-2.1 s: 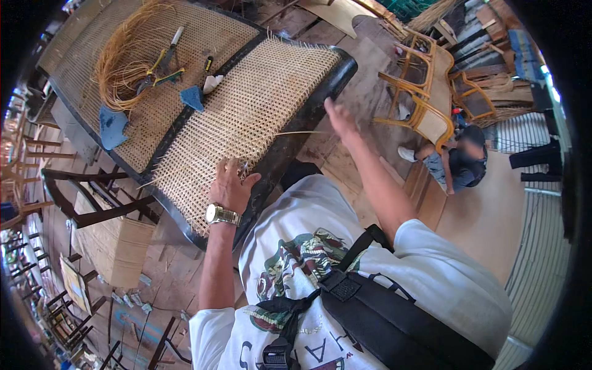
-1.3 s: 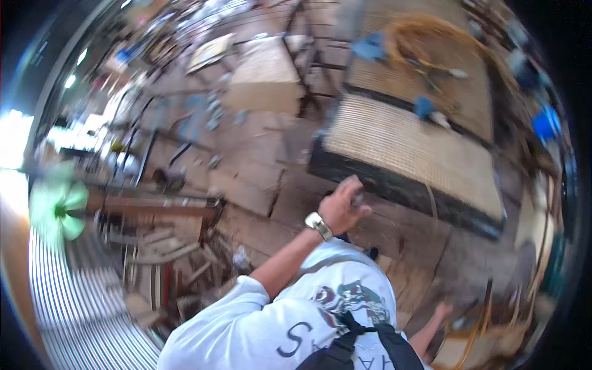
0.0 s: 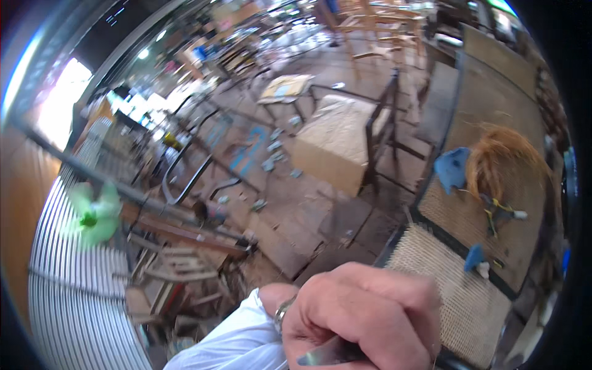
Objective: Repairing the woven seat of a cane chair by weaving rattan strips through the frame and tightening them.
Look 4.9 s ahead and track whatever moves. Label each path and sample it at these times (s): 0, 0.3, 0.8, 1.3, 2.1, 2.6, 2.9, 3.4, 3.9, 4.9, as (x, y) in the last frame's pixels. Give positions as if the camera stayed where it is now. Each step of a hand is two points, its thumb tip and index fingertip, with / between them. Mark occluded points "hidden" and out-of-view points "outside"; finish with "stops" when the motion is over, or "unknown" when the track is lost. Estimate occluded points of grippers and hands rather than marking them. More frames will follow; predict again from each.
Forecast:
small pointed metal weaving tool: (326, 354) (448, 299) (378, 246) (389, 248) (414, 263) stops
thin rattan strip: (440, 360) (440, 360) (440, 360) (445, 240) (423, 267) (425, 267) (425, 267) (422, 264) (434, 225) (420, 261)
left hand: outside (420, 327)/(460, 332) (378, 246)/(378, 254) (387, 250)/(383, 252) (413, 255)/(408, 254) (415, 263)/(409, 259) (420, 258)/(415, 255) (419, 262)/(405, 263) (429, 206)/(421, 196) (419, 258)/(406, 261)
right hand: (422, 296)/(434, 291) (416, 298)/(430, 294) (438, 285)/(443, 286) (436, 251)/(433, 251) (433, 271)/(432, 275) (434, 270)/(433, 272) (432, 270)/(431, 272) (421, 268)/(423, 272) (425, 240)/(420, 244) (426, 266)/(425, 270)

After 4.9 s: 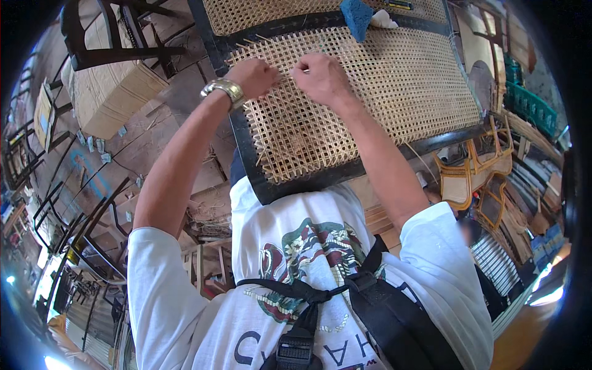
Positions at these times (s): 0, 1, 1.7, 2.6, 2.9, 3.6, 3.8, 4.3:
small pointed metal weaving tool: (279, 76) (266, 75) (270, 76) (271, 74) (267, 72) (258, 67) (262, 70) (265, 75)
thin rattan strip: (286, 74) (281, 72) (282, 70) (279, 72) (273, 70) (272, 65) (275, 69) (275, 71)
left hand: (281, 72)/(270, 87) (262, 74)/(253, 76) (269, 77)/(260, 82) (268, 69)/(259, 74) (262, 68)/(244, 67) (256, 66)/(246, 67) (250, 67)/(245, 68) (267, 65)/(252, 83)
right hand: (300, 72)/(303, 74) (303, 66)/(304, 71) (295, 67)/(298, 72) (288, 72)/(292, 75) (282, 74)/(292, 74) (291, 63)/(293, 64) (291, 62)/(295, 64) (273, 75)/(283, 75)

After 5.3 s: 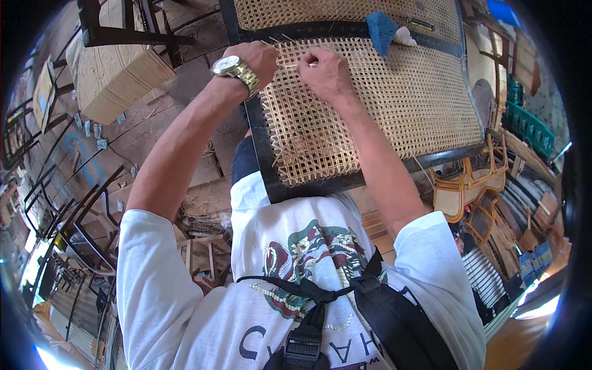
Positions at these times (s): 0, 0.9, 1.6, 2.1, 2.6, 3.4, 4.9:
small pointed metal weaving tool: (278, 67) (152, 23) (269, 63) (273, 66) hidden hidden hidden
thin rattan strip: (290, 66) (237, 50) (282, 62) (278, 63) (251, 42) (275, 58) (263, 55)
left hand: (272, 64)/(263, 65) (161, 31)/(148, 39) (262, 60)/(257, 61) (270, 63)/(258, 65) (237, 35)/(215, 37) (264, 57)/(251, 57) (255, 56)/(243, 57)
right hand: (301, 62)/(306, 64) (285, 67)/(286, 62) (298, 61)/(301, 62) (286, 66)/(289, 67) (265, 53)/(268, 50) (284, 57)/(287, 59) (273, 56)/(277, 54)

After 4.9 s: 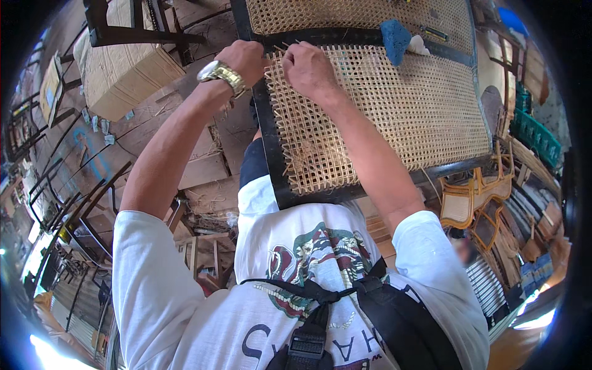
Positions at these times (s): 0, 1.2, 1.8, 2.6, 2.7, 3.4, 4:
small pointed metal weaving tool: hidden (244, 61) (247, 59) (244, 58) (245, 58) (263, 66) (261, 69)
thin rattan strip: (276, 59) (263, 42) (269, 55) (277, 48) (277, 48) (270, 59) (266, 61)
left hand: (268, 60)/(255, 60) (239, 67)/(231, 79) (240, 65)/(232, 75) (243, 66)/(233, 73) (244, 65)/(234, 72) (261, 68)/(250, 72) (259, 71)/(250, 72)
right hand: (285, 60)/(289, 59) (266, 47)/(272, 48) (283, 61)/(285, 64) (286, 54)/(290, 57) (286, 53)/(290, 55) (283, 57)/(289, 59) (277, 54)/(286, 56)

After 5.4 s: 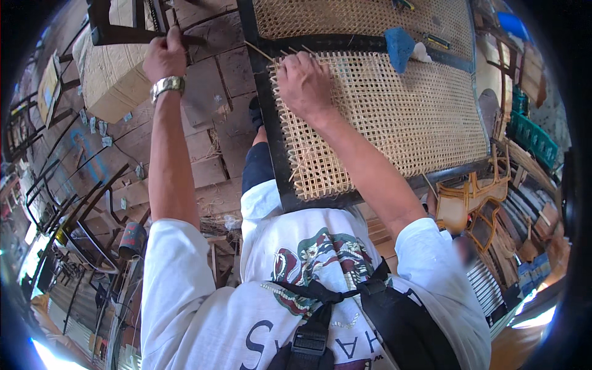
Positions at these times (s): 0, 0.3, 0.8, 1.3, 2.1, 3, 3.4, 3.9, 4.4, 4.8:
small pointed metal weaving tool: (172, 20) (230, 43) (237, 39) (202, 188) hidden (237, 44) (249, 35) (393, 144) (436, 175) (435, 176)
yellow and green handled pruning shears: (404, 4) (404, 4) (404, 4) (404, 4) outside (331, 90) (394, 122) (410, 242) (406, 207) (407, 195)
thin rattan strip: (260, 52) (265, 54) (265, 54) (265, 54) (265, 54) (267, 53) (270, 55) (270, 55) (403, 158) (405, 165)
left hand: (200, 26)/(191, 43) (251, 43)/(239, 48) (249, 40)/(235, 49) (216, 178)/(217, 185) (243, 178)/(245, 175) (253, 45)/(245, 49) (261, 43)/(255, 41) (396, 160)/(385, 144) (425, 182)/(424, 176) (422, 183)/(421, 178)
right hand: (291, 72)/(293, 66) (340, 77)/(350, 68) (419, 69)/(428, 65) (414, 22)/(426, 16) outside (342, 92)/(323, 84) (400, 131)/(378, 112) (412, 249)/(407, 226) (403, 217)/(401, 207) (405, 208)/(404, 194)

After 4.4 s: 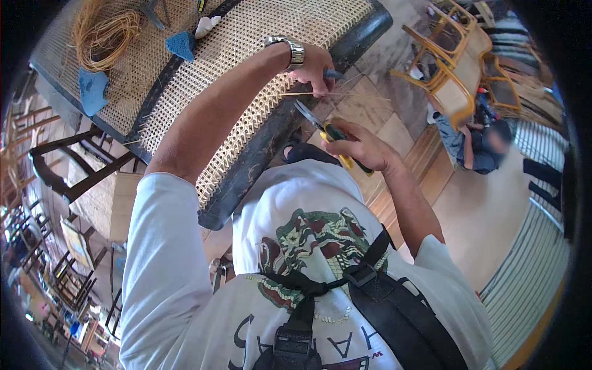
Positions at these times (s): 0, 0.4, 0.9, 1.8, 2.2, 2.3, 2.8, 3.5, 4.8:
small pointed metal weaving tool: (333, 75) (333, 77) (338, 76) (211, 220) (248, 107) (260, 97) hidden hidden (223, 157)
yellow and green handled pruning shears: (328, 134) (324, 121) (327, 121) (206, 24) stops
thin rattan strip: (313, 93) (325, 96) (331, 92) (261, 174) (312, 77) (297, 85) (276, 86) (329, 79) (249, 127)
left hand: (327, 93)/(327, 88) (323, 97)/(322, 94) (325, 92)/(320, 91) (217, 219)/(215, 214) (262, 107)/(261, 99) (273, 99)/(273, 90) (279, 95)/(280, 87) (280, 98)/(277, 92) (232, 147)/(229, 141)
right hand: (326, 147)/(325, 138) (323, 137)/(318, 124) (333, 147)/(327, 123) (202, 155)/(188, 118) (310, 103)/(309, 97) (304, 97)/(303, 87) (287, 91)/(289, 87) (339, 98)/(339, 96) (247, 149)/(246, 150)

